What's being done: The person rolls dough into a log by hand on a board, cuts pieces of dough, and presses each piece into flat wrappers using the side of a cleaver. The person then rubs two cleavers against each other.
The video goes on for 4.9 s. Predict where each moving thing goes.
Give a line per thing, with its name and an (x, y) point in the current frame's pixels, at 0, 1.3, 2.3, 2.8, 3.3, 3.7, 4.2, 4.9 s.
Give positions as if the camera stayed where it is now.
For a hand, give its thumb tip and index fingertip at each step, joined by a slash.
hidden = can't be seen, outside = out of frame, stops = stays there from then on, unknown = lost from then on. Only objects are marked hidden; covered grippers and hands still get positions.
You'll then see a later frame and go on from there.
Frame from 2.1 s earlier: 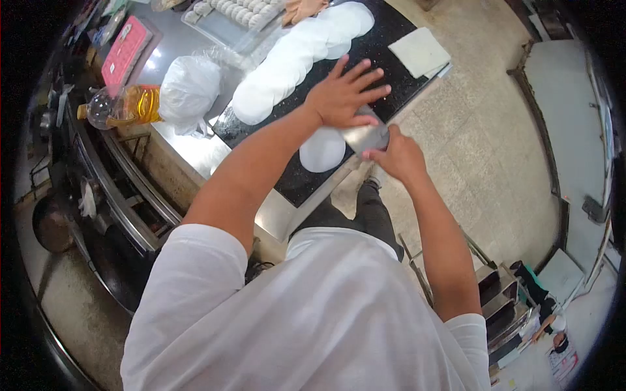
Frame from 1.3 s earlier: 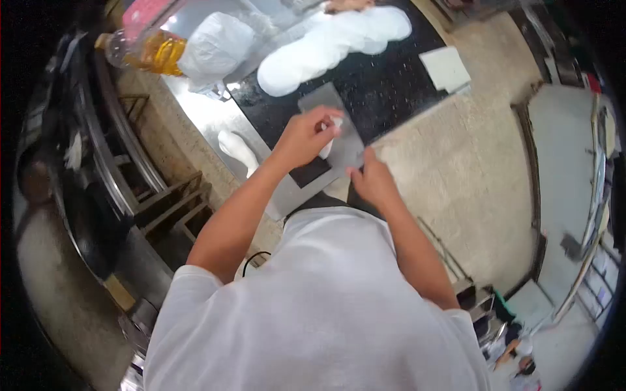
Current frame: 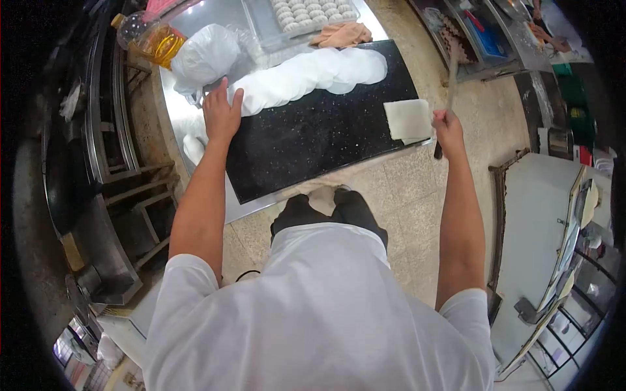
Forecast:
steel cleaver with black handle: (450, 96) (396, 55) (481, 137) (398, 153) (349, 154) (400, 138) (405, 118) (405, 107)
round white dough wrapper: (243, 99) (243, 113) hidden hidden hidden hidden hidden hidden
left hand: (241, 92)/(224, 79) (250, 101)/(228, 88) (358, 171)/(358, 144) (221, 175)/(203, 167) (202, 151)/(179, 139) (207, 148)/(179, 143) (206, 142)/(179, 137) (307, 95)/(311, 76)
right hand: (436, 115)/(435, 112) (407, 79)/(408, 76) (451, 176)/(457, 163) (400, 171)/(399, 176) (360, 173)/(363, 177) (408, 160)/(404, 169) (410, 140)/(416, 146) (406, 169)/(406, 172)

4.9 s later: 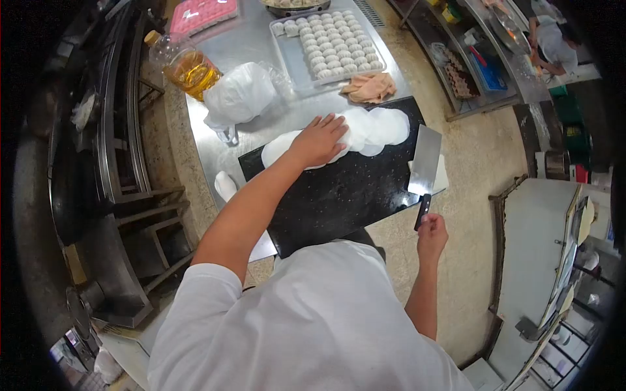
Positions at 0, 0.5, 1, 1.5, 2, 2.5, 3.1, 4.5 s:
bunch of overlapping white wrappers: (342, 135) (338, 135) (337, 136) (334, 138) (334, 139) (340, 139) (366, 134) (374, 137)
left hand: (341, 146)/(345, 127) (331, 126)/(330, 118) (333, 133)/(330, 129) (327, 137)/(325, 135) (306, 142)/(311, 131) (285, 154)/(288, 144) (358, 114)/(356, 104) (360, 125)/(358, 119)
right hand: (425, 215)/(424, 217) (399, 158)/(401, 157) (366, 161)/(368, 158) (343, 143)/(343, 124) (331, 143)/(331, 141) (315, 160)/(312, 156) (417, 121)/(421, 113) (387, 115)/(383, 107)

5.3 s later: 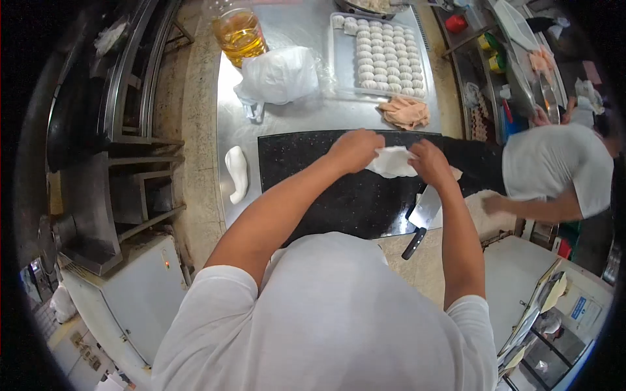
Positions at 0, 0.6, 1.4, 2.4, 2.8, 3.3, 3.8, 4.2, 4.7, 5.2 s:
white dough log: (237, 174) (237, 173) (238, 171) (310, 177) (306, 187) (307, 213) (327, 198) (325, 192) (331, 228) (315, 189)
bunch of overlapping white wrappers: (393, 162) (404, 90) (396, 66) stops
left hand: (375, 156)/(378, 149) (403, 51)/(412, 18) (240, 180)/(220, 167) (297, 148)/(297, 131) (241, 204)/(249, 190) (333, 257)/(351, 234) (346, 197)/(340, 163) (339, 172)/(325, 148) (335, 252)/(332, 227) (334, 193)/(333, 160)
right hand: (412, 163)/(413, 155) (422, 122)/(423, 103) (416, 226)/(416, 233) (303, 147)/(322, 129) (296, 173)/(312, 146) (304, 224)/(315, 202) (322, 193)/(331, 163) (341, 174)/(346, 150) (332, 247)/(336, 219) (305, 178)/(313, 147)

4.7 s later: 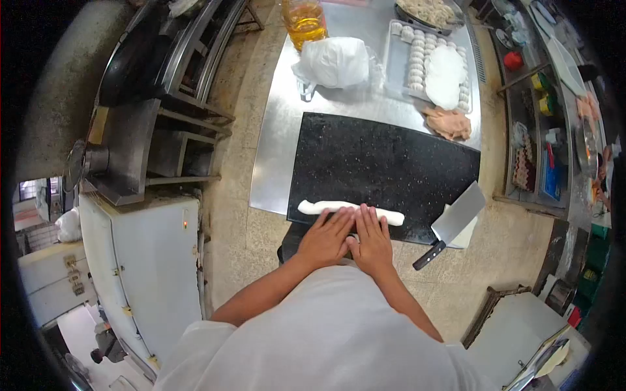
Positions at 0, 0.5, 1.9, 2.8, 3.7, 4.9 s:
white dough log: (351, 209) (355, 169) (363, 182) (351, 181) (306, 167) (344, 170)
left hand: (349, 241)/(352, 214) (363, 178)/(369, 146) (345, 176)/(345, 153) (312, 181)/(315, 167) (264, 138)/(271, 130) (354, 193)/(360, 168)
right hand: (348, 234)/(359, 207) (337, 154)/(352, 129) (371, 183)/(387, 159) (392, 200)/(393, 188) (341, 195)/(362, 178) (360, 227)/(373, 202)

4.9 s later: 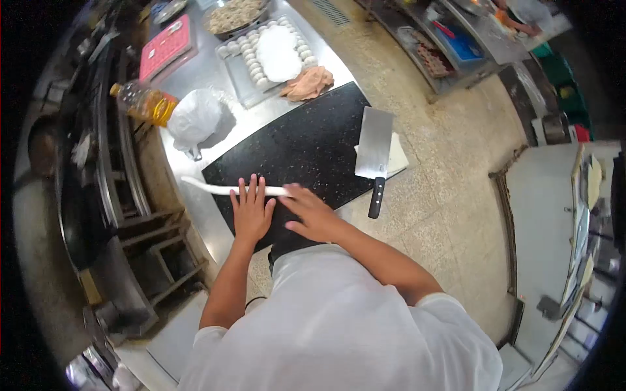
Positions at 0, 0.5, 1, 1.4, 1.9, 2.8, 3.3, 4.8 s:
steel cleaver with black handle: (375, 152) (374, 152) (379, 168) (256, 213) (238, 224) (381, 164) (307, 224) (290, 222)
white dough log: (249, 191) (227, 188) (208, 146) stops
round white dough wrapper: hidden hidden hidden hidden (209, 191) hidden hidden (271, 220)
left hand: (273, 201)/(262, 180) (259, 157)/(255, 155) (219, 196)/(210, 185) (215, 201)/(210, 193) (203, 192)/(203, 193) (288, 226)/(292, 200) (293, 228)/(304, 202) (301, 230)/(324, 209)
right hand: (290, 223)/(284, 197) (377, 177)/(376, 184) (375, 194)/(369, 203) (270, 240)/(275, 235) (264, 247)/(265, 242) (378, 192)/(377, 199) (312, 242)/(320, 243) (289, 247)/(316, 235)

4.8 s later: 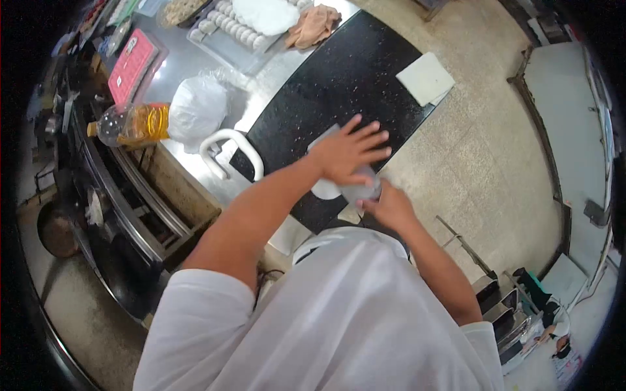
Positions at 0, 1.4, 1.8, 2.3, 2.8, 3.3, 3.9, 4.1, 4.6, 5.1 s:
steel cleaver with black handle: (354, 179) (367, 158) (374, 183) (362, 182) (363, 221) (341, 148) (387, 185) (428, 164) (484, 124) (366, 149)
round white dough wrapper: (326, 188) (326, 188) (319, 173) (331, 188) (329, 186) (336, 178) (389, 183) (431, 143) (360, 30) (360, 30)
left hand: (369, 184)/(386, 152) (385, 157)/(395, 124) (389, 183)/(397, 152) (370, 186)/(380, 153) (368, 186)/(344, 172) (338, 177)/(334, 164) (385, 170)/(382, 157) (433, 137)/(430, 125) (356, 107)/(350, 92) (259, 175)/(248, 172)
right hand: (360, 207)/(383, 184) (380, 180)/(395, 156) (386, 206)/(399, 184) (369, 204)/(386, 183) (366, 251)/(383, 240) (357, 182)/(370, 172) (410, 192)/(407, 176) (445, 182)/(447, 169) (483, 151)/(475, 151) (383, 173)/(384, 172)

